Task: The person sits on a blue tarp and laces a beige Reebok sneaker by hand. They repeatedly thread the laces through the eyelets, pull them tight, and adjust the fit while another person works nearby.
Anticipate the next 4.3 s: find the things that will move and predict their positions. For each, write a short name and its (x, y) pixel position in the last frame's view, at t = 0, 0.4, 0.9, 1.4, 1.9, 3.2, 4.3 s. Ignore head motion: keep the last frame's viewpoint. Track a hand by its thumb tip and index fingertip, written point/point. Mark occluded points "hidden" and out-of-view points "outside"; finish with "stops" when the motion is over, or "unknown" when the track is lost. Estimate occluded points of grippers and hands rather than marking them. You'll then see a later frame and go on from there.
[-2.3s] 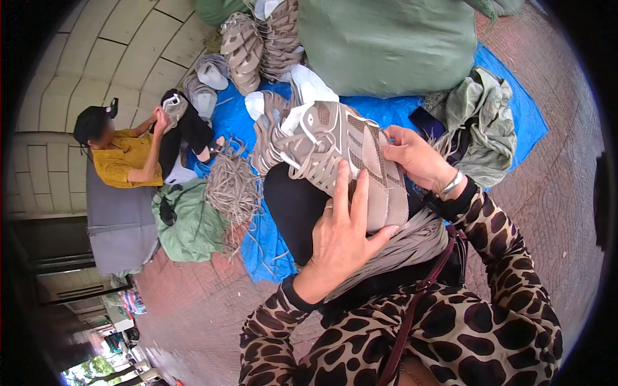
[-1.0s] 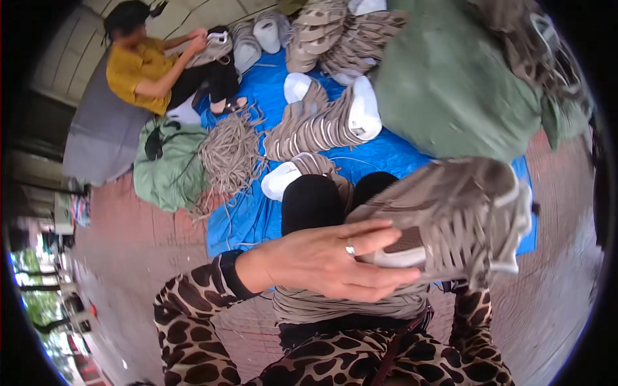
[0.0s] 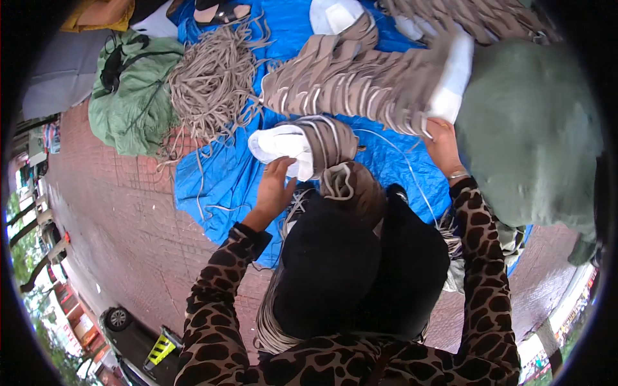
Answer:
stack of laced beige sneaker uppers: (420, 85) (423, 84) (420, 100) stops
beige Reebok sneaker upper: (288, 148) (286, 145) (290, 143) (295, 146) (242, 206) (541, 191) hidden
left hand: (292, 178)/(292, 160) (316, 165)/(309, 159) (322, 160)/(310, 155) (306, 144)/(303, 140) (190, 224)/(208, 190) (349, 277)/(360, 222) (431, 184)/(405, 161)
right hand: (430, 133)/(425, 120) (426, 127)/(422, 115) (413, 200)/(410, 199) (394, 186)/(388, 173) (460, 206)/(459, 174) unknown

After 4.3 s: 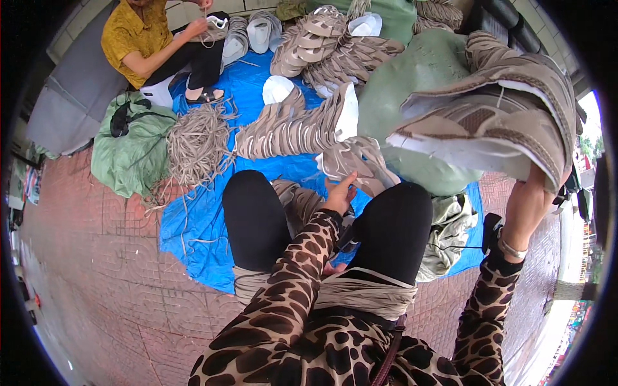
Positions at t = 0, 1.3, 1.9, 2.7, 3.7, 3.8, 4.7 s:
beige Reebok sneaker upper: (488, 116) (459, 175) (422, 163) (384, 125) (441, 116) (390, 152) (365, 217)
beige sneaker upper with white trim: (357, 162) (193, 92) (164, 38) (281, 111) (370, 199) (373, 204) hidden
left hand: (355, 173)/(336, 172) (185, 56)/(177, 38) outside (306, 76)/(277, 52) (406, 214)/(404, 193) (407, 226)/(415, 208) (350, 201)/(346, 165)
right hand: (530, 154)/(550, 137) (497, 157)/(498, 150) (456, 161)/(474, 133) (431, 123)/(430, 115) (473, 139)/(470, 121) (424, 181)/(420, 163) (389, 277)/(382, 271)

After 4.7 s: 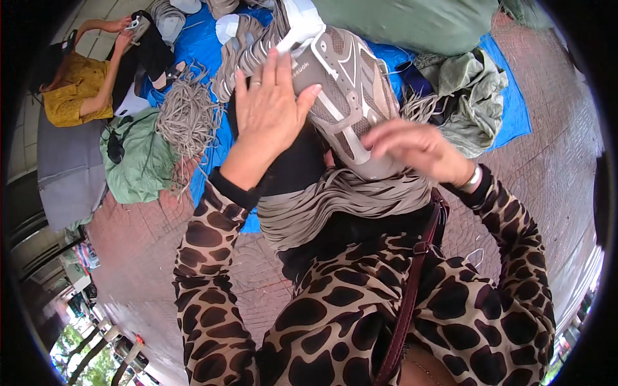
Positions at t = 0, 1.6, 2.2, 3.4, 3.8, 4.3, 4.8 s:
beige Reebok sneaker upper: (346, 98) (335, 88) stops
beige flat shoelace: hidden (362, 127) (393, 145) (373, 122) (370, 124) (364, 124) (365, 119)
left hand: (313, 88)/(288, 54) (194, 192)/(206, 212) (373, 150)/(356, 154) (335, 113)/(331, 102) (328, 128)/(330, 105) (334, 112)/(330, 101) (338, 110)/(329, 106)

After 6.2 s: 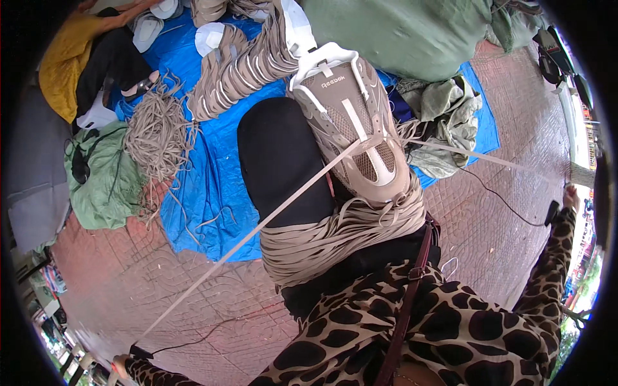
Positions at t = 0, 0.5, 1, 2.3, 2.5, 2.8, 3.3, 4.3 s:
beige flat shoelace: (369, 144) (359, 142) (350, 147) (359, 144) (354, 143) (349, 145) (340, 147) (357, 143)
left hand: (120, 345)/(121, 347) (158, 193)/(152, 177) (325, 151)/(324, 145) (343, 154)/(344, 133) (341, 156)/(338, 134) (335, 162)/(327, 148) (335, 144)/(326, 150) (356, 112)/(349, 112)
right hand: (572, 182)/(569, 184) (496, 125)/(491, 120) (392, 129)/(388, 122) (390, 134)/(380, 113) (388, 129)/(373, 111) (384, 138)/(375, 124) (379, 139)/(378, 126) (377, 123)/(377, 116)

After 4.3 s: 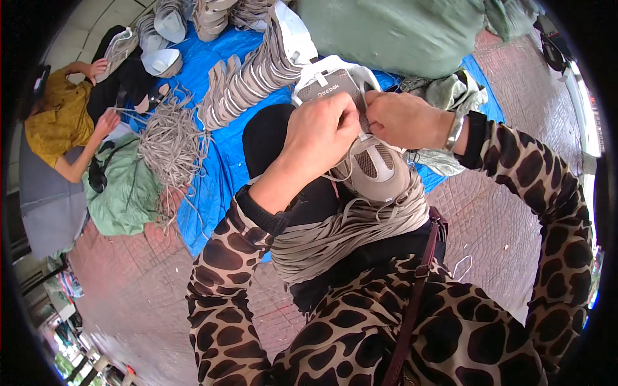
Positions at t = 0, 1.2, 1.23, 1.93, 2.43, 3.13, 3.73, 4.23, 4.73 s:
beige flat shoelace: (363, 145) (368, 148) (367, 148) (369, 150) (328, 92) (366, 156) (352, 119) (369, 152) (369, 147)
left hand: (351, 116)/(346, 117) (288, 50)/(298, 45) (294, 44)/(308, 39) (300, 80)/(288, 77) (390, 141)/(384, 138) (388, 214)/(401, 184) (400, 160)/(392, 140) (347, 136)/(332, 113) (279, 2)/(326, 15)
right hand: (376, 125)/(376, 118) (288, 4)/(288, 9) outside outside outside outside outside outside (344, 22)/(341, 40)

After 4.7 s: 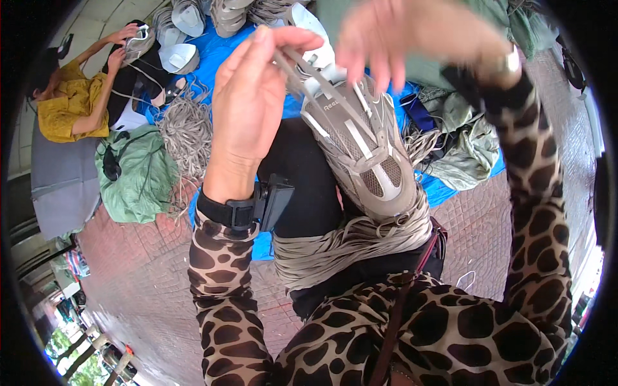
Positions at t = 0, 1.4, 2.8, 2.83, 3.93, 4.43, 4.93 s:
left hand: (268, 22)/(318, 32) (281, 155)/(285, 149) (343, 165)/(332, 171) (344, 165)/(332, 170) (340, 165)/(332, 158) (339, 119)/(343, 122) (322, 78)/(320, 77)
right hand: (339, 37)/(338, 54) (415, 129)/(407, 136) (392, 139)/(396, 140) (392, 138)/(397, 139) (393, 150)/(388, 137) (387, 131)/(391, 124) (325, 22)/(324, 30)

